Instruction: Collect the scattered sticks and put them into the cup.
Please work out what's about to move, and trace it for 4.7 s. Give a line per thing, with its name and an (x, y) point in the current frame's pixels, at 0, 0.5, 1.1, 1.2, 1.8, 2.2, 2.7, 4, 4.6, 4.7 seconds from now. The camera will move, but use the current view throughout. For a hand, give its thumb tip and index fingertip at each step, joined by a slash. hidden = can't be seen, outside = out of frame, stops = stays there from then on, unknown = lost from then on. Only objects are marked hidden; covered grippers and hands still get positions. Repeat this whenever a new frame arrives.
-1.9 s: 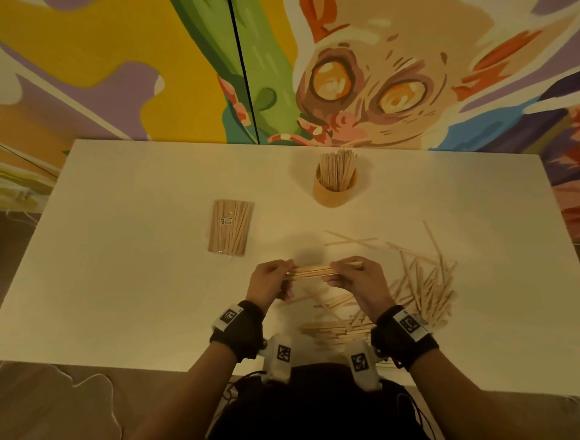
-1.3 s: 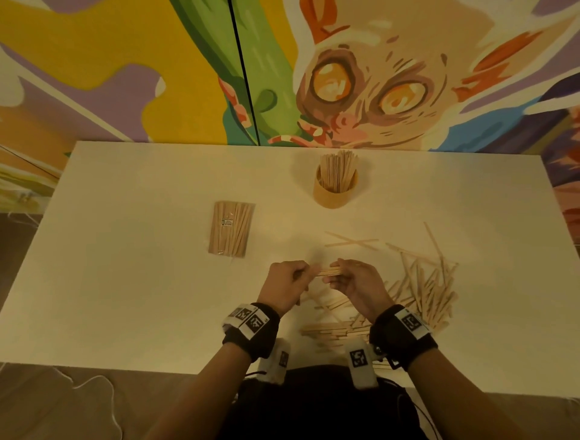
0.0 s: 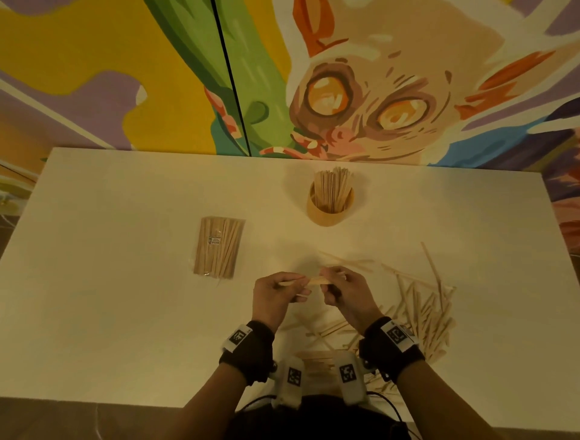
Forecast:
bundle of wooden sticks: (313, 281) (346, 182) hidden hidden hidden hidden hidden hidden hidden hidden
left hand: (304, 281)/(304, 279) (286, 215)/(288, 214) (274, 268)/(279, 269) (274, 282)/(278, 278) (276, 296)/(282, 297) (318, 342)/(322, 328) (401, 345)/(379, 309) (399, 320)/(396, 306) (392, 317)/(390, 319) (401, 324)/(401, 326)
right hand: (323, 271)/(321, 279) (354, 167)/(360, 171) (314, 173)/(319, 155) (341, 177)/(343, 169) outside (420, 430)/outside (437, 427)/outside (413, 379)/(399, 376) (469, 337)/(460, 339) (471, 332)/(463, 335)

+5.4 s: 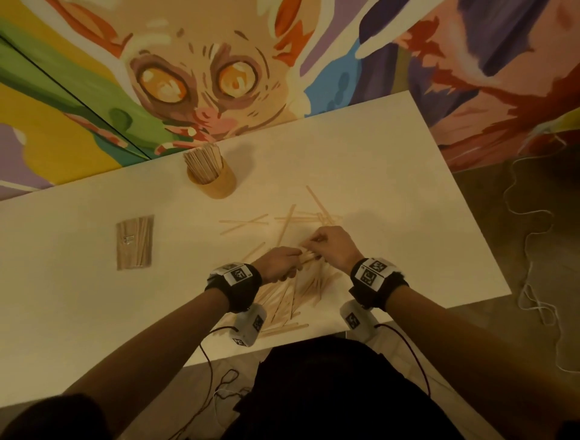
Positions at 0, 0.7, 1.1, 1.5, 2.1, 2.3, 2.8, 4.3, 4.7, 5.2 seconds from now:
bundle of wooden sticks: (297, 260) (305, 251) (298, 260) (305, 268) (250, 234) (251, 242) (259, 236) (291, 264) (283, 266) (247, 257)
left hand: (300, 264)/(300, 267) (305, 246)/(305, 267) (307, 254)/(302, 273) (321, 276)/(310, 258) (249, 210)/(251, 225) (247, 218)/(250, 233) (264, 226)/(266, 243) (279, 250)/(286, 262) (269, 259)/(273, 271) (231, 246)/(243, 257)
right hand: (303, 243)/(310, 249) (317, 225)/(323, 208) (309, 244)/(305, 251) (307, 252)/(306, 267) (290, 289)/(291, 294) (281, 287)/(283, 302) (270, 274)/(275, 294) (302, 254)/(303, 266) (289, 245)/(291, 260) (255, 234)/(266, 252)

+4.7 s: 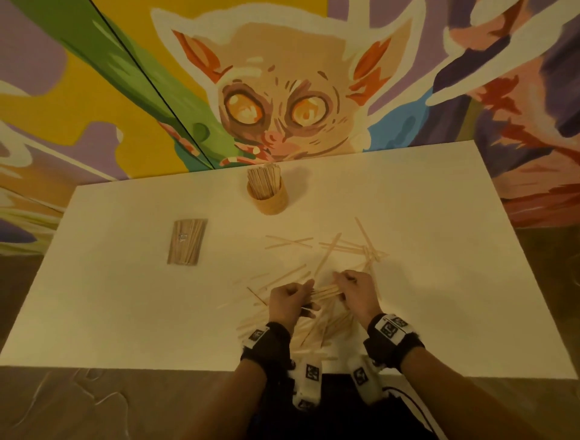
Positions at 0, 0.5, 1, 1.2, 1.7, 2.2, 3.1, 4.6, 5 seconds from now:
bundle of wooden sticks: (324, 292) (294, 277) (255, 268) (246, 264) (229, 255) (231, 234) (263, 179) hidden hidden
left hand: (313, 282)/(314, 295) (280, 263)/(290, 275) (237, 261)/(248, 259) (232, 254)/(243, 263) (218, 239)/(227, 249) (219, 217)/(226, 232) (240, 230)/(246, 232) (299, 335)/(292, 293) (288, 317)/(296, 296)
right hand: (334, 272)/(334, 289) (307, 256)/(315, 275) (260, 247)/(267, 265) (253, 239)/(264, 261) (244, 229)/(245, 252) (240, 211)/(246, 233) (257, 183)/(271, 181) (312, 362)/(301, 349) (340, 351)/(338, 350)

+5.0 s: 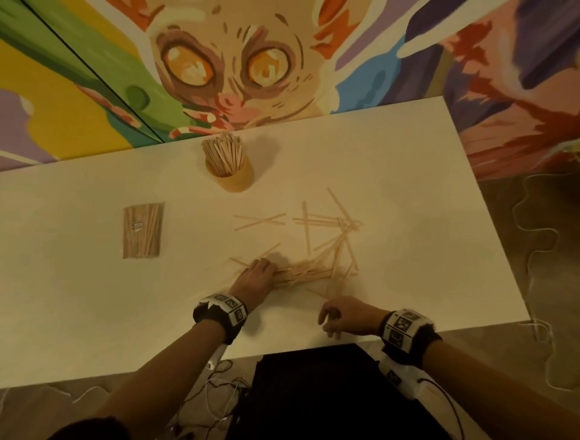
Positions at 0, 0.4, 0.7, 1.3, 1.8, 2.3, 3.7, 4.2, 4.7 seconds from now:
bundle of wooden sticks: (285, 274) (278, 268) (273, 264) (278, 252) (252, 246) (200, 220) (147, 235) (161, 237) (161, 238)
left hand: (268, 299)/(273, 277) (258, 288)/(260, 275) (263, 266)/(261, 258) (269, 263)/(264, 261) (258, 256)/(256, 250) (214, 212)/(212, 226) (143, 212)/(145, 228) (148, 213)/(156, 225) (153, 218)/(169, 221)
right hand: (323, 327)/(321, 326) (352, 317)/(351, 318) (344, 300)/(343, 303) (294, 224)/(290, 247) (252, 224)/(256, 240) (239, 190)/(234, 211) (175, 274)/(176, 284) (183, 248)/(183, 255) (176, 247)/(178, 251)

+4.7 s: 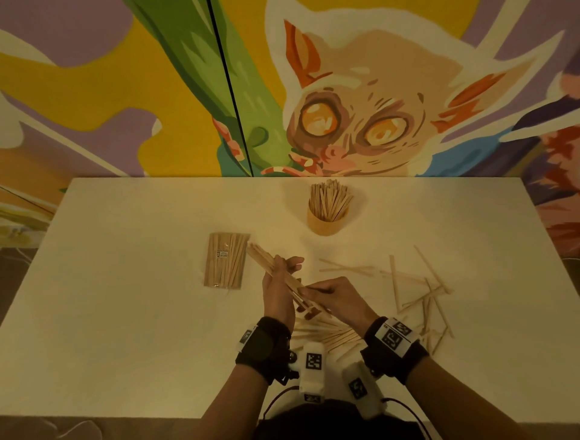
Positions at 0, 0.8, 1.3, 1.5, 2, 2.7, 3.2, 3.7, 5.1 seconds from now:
bundle of wooden sticks: (285, 277) (290, 282) (294, 289) (301, 294) (305, 294) (318, 252) (329, 220) (329, 217) (335, 201)
left hand: (280, 256)/(296, 261) (295, 271)/(303, 276) (264, 257)/(275, 268) (280, 267)/(283, 279) (282, 272)/(283, 288) (295, 244)/(301, 259) (314, 213)/(322, 220) (314, 198)/(315, 220) (335, 218)/(318, 219)
right hand: (302, 289)/(296, 293) (299, 294)/(304, 289) (303, 299)/(311, 303) (303, 299)/(312, 308) (302, 288)/(305, 302) (327, 232)/(326, 247) (336, 195)/(342, 208) (343, 195)/(342, 216) (330, 198)/(340, 205)

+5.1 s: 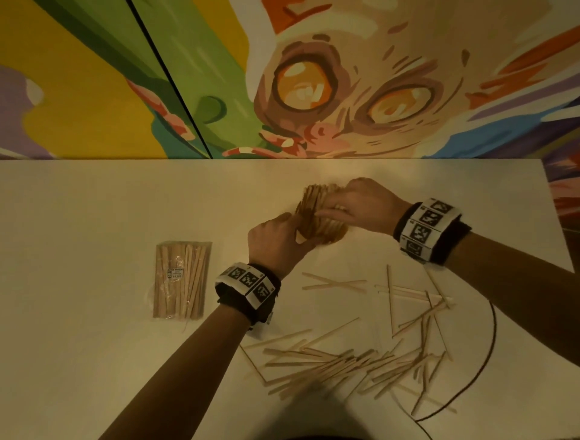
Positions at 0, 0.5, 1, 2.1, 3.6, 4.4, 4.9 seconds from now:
bundle of wooden sticks: hidden hidden hidden hidden (344, 355) (329, 363) (309, 349)
left hand: (324, 234)/(301, 231) (326, 243)/(298, 235) (232, 327)/(246, 315) (321, 384)/(313, 368) (333, 349)/(339, 337) (317, 365)/(314, 382) (318, 351)/(305, 352)
right hand: (318, 209)/(331, 213) (309, 224)/(320, 205) (378, 289)/(382, 296) (403, 428)/outside (395, 404)/(393, 418) (367, 335)/(349, 349) (318, 329)/(326, 334)

